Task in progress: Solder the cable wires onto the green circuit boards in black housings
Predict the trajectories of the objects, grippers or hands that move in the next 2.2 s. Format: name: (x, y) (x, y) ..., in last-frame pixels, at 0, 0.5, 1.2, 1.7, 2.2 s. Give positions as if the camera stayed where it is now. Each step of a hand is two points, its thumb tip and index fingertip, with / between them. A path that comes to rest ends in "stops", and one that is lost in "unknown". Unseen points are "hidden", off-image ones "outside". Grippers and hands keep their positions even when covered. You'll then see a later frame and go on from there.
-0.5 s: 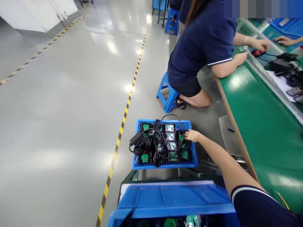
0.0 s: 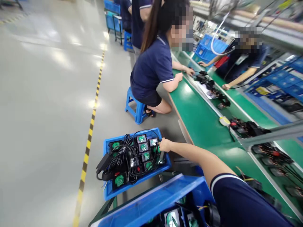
bunch of black cables with attached housings: (127, 159) (114, 182) hidden outside hidden
right hand: (159, 151)/(159, 148) (161, 195)/(162, 188) unknown

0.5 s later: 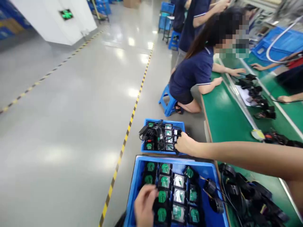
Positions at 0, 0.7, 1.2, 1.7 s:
bunch of black cables with attached housings: (156, 134) (185, 146) (204, 164) outside
right hand: (178, 148)/(179, 146) (239, 152)/(241, 157) unknown

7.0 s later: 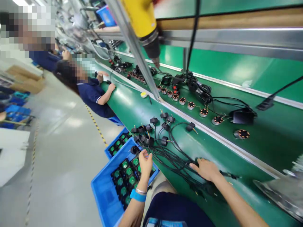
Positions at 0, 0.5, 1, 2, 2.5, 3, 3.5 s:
bunch of black cables with round ends: (170, 154) (168, 151) (167, 149) (157, 154) (157, 149) outside hidden
left hand: (149, 152)/(148, 146) (157, 138)/(159, 136) (161, 146)/(162, 144) (131, 148)/(132, 148) unknown
right hand: (190, 161)/(196, 162) (167, 126)/(170, 126) (166, 126)/(167, 125) (156, 135)/(158, 133) (188, 160)/(192, 160) outside unknown

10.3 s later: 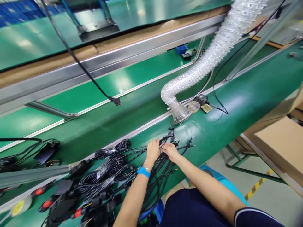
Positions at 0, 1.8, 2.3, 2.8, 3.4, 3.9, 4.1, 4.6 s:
black housing with green circuit board: hidden outside outside (179, 211) (202, 134) stops
black housing with green circuit board: hidden hidden outside outside (211, 144) stops
soldering iron: (213, 106) (213, 106) (213, 106) (213, 106) (213, 104) (234, 129) (219, 135) (218, 133)
black cable with stripped wire ends: hidden hidden hidden (185, 155) (181, 158) (186, 149) (189, 146) (189, 146)
left hand: (161, 148)/(160, 140) outside outside unknown

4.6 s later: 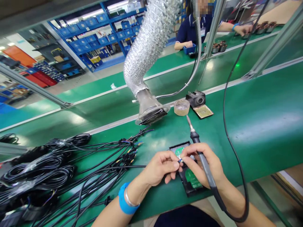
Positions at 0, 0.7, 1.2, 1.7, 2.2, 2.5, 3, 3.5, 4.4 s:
soldering iron: (202, 158) (204, 171) (202, 177) (192, 174) (218, 153) (217, 146) (206, 149) (203, 147) (201, 146)
left hand: (180, 165)/(179, 166) (179, 162)/(176, 163) (177, 160)/(175, 165) (184, 194)/(183, 192) (172, 158)/(177, 154) (178, 158)/(182, 155) (177, 158)/(181, 158) (176, 157)/(181, 156) (176, 156)/(181, 155)
right hand: (185, 159)/(188, 153) (183, 160)/(189, 152) (179, 168)/(184, 162) (185, 171)/(182, 167) (207, 154)/(205, 141) (212, 155)/(209, 143) (207, 164)/(202, 160) (204, 162)/(199, 159) (203, 160)/(197, 159)

